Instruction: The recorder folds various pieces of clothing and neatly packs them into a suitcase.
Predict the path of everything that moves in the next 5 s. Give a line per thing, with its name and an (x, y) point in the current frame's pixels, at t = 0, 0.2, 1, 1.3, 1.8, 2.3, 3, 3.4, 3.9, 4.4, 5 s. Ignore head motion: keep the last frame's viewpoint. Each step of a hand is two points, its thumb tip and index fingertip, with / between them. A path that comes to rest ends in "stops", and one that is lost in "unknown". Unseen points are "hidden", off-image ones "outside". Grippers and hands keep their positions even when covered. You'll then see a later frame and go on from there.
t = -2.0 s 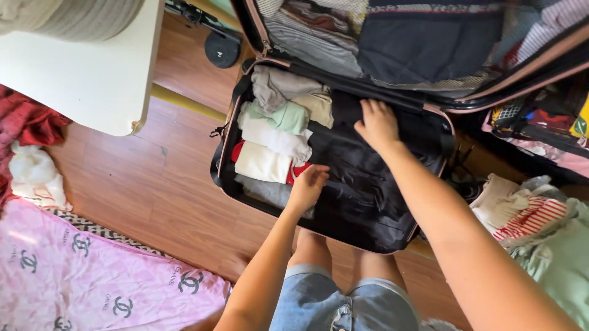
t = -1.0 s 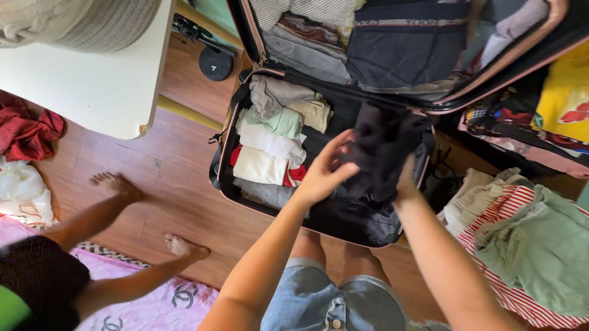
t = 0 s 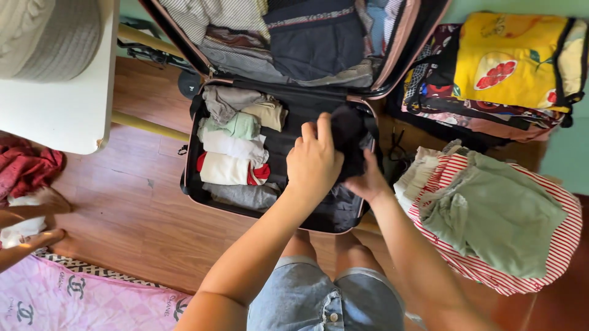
black top: (350, 140) (340, 143) (447, 180) (572, 107) (527, 76) (511, 78) stops
charcoal top: (349, 133) (349, 133) (349, 133) (349, 133) (349, 133) (349, 133) (319, 138) (321, 148) (314, 169) (321, 208) (386, 212)
left hand: (334, 154)/(323, 114) (325, 140)/(312, 109) (388, 163)/(392, 156) (505, 59)/(492, 34) (474, 102)/(488, 68) (301, 189)/(306, 184) (326, 156)/(317, 139) (295, 157)/(294, 147) (253, 163)/(260, 154) (331, 225)/(294, 171) (288, 178)/(313, 171)
right hand: (367, 148)/(342, 145) (361, 157)/(337, 149) (517, 179)/(534, 137) outside (508, 110)/(546, 83) (350, 147)/(331, 115) (351, 139)/(337, 130) (369, 132)/(333, 134) (358, 155)/(348, 144) (328, 207)/(314, 188) (454, 190)/(420, 179)

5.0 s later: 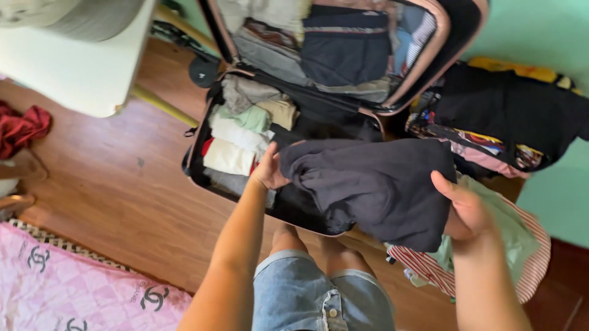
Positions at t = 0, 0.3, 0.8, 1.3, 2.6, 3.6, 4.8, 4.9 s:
charcoal top: (373, 188) (405, 194) (429, 200) (510, 143) hidden (482, 120) stops
taupe gray shorts: (247, 92) (247, 92) (247, 92) (247, 92) (250, 100) (305, 148) (495, 260) (486, 251)
left hand: (286, 153)/(310, 153) (346, 228)/(351, 235) (373, 177)/(398, 178) (424, 105)/(447, 102) (243, 182)/(247, 176) (292, 139)/(271, 117) (420, 212)/(417, 196) (420, 218)/(423, 202)
right hand: (434, 177)/(406, 168) (441, 184)/(414, 172) (520, 207)/(493, 196) outside (267, 106)/(262, 85) (343, 131)/(319, 122) (504, 304)/(511, 276) (501, 297)/(504, 278)

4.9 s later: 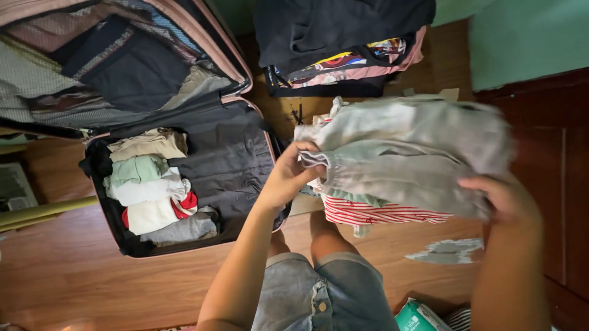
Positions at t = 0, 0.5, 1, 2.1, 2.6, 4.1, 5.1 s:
taupe gray shorts: (405, 156) (389, 146) (431, 145) (512, 201) (429, 146) stops
white shirt with red trim and bow: (155, 214) (155, 214) (155, 214) (155, 214) (155, 214) (154, 184) (294, 179)
left hand: (319, 170)/(314, 151) (334, 161)/(328, 150) (387, 148)/(407, 92) (442, 228)/(442, 185) (241, 175)/(235, 174) (140, 213)/(121, 190) (247, 186)/(273, 171)
right hand: (459, 180)/(458, 157) (347, 175)/(346, 143) (469, 121)/(470, 111) outside (305, 157)/(300, 139) (164, 172)/(156, 166) (274, 231)/(265, 178)

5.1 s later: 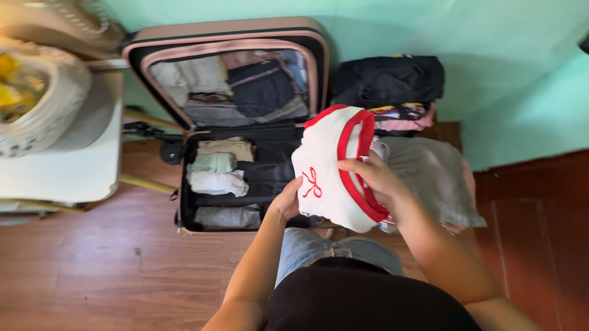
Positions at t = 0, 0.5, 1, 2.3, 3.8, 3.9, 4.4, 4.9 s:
white shirt with red trim and bow: (339, 167) (407, 176) (414, 171) (429, 90) hidden hidden (379, 88) (379, 88)
gray printed T-shirt: (227, 218) (227, 218) (227, 218) (227, 218) (227, 218) (228, 214) (244, 159) (296, 166)
left hand: (302, 177)/(317, 174) (375, 178)/(363, 167) (383, 177)/(370, 162) (396, 91)/(398, 84) (228, 231)/(231, 229) (228, 227)/(227, 228) (242, 186)/(255, 175) (251, 172)/(277, 171)
right hand: (342, 163)/(334, 147) (438, 191)/(440, 192) (403, 181)/(405, 173) (454, 94)/(450, 89) (249, 233)/(249, 214) (248, 223)/(251, 212) (261, 175)/(275, 144) (314, 176)/(316, 184)

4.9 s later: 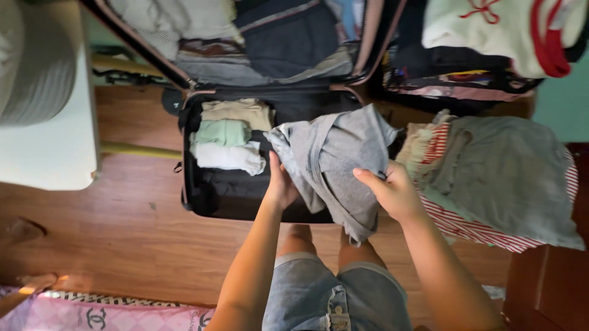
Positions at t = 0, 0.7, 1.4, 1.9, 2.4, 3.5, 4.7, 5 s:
gray printed T-shirt: (336, 165) (575, 76) (529, 18) hidden hidden outside stops
plain white top: (228, 157) (228, 157) (228, 157) (228, 157) (226, 187) (293, 166) (493, 39) (457, 75)
left hand: (271, 153)/(305, 148) (407, 99)/(412, 77) (447, 46)/(424, 14) (239, 168)/(235, 173) (232, 183)/(233, 186) (260, 161)/(277, 149) (346, 102)/(340, 91) (239, 156)/(237, 159)
right hand: (359, 175)/(360, 183) outside (538, 38)/(552, 6) (275, 161)/(268, 159) (235, 182)/(237, 167) (295, 175)/(304, 151) (456, 60)/(470, 35) (327, 147)/(320, 144)

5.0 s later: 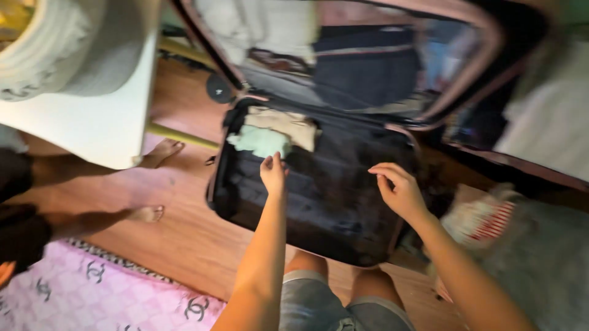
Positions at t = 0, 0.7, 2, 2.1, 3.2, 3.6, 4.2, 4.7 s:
mint green top: (260, 142) (292, 166) (587, 105) outside (570, 115) (562, 116) (562, 116) hidden
beige top: (283, 125) (283, 125) (283, 125) (283, 125) (277, 135) (308, 190) (381, 251) outside
left hand: (279, 153)/(275, 155) (282, 169)/(272, 158) (580, 84)/(570, 35) (582, 88)/(574, 45) (280, 134)/(281, 128) (287, 180)/(302, 166) (366, 214)/(374, 208) (563, 101)/(551, 91)
right hand: (378, 176)/(372, 171) (301, 169)/(290, 167) outside outside (311, 160)/(312, 151) (321, 174)/(318, 156) (429, 272)/(415, 233) outside

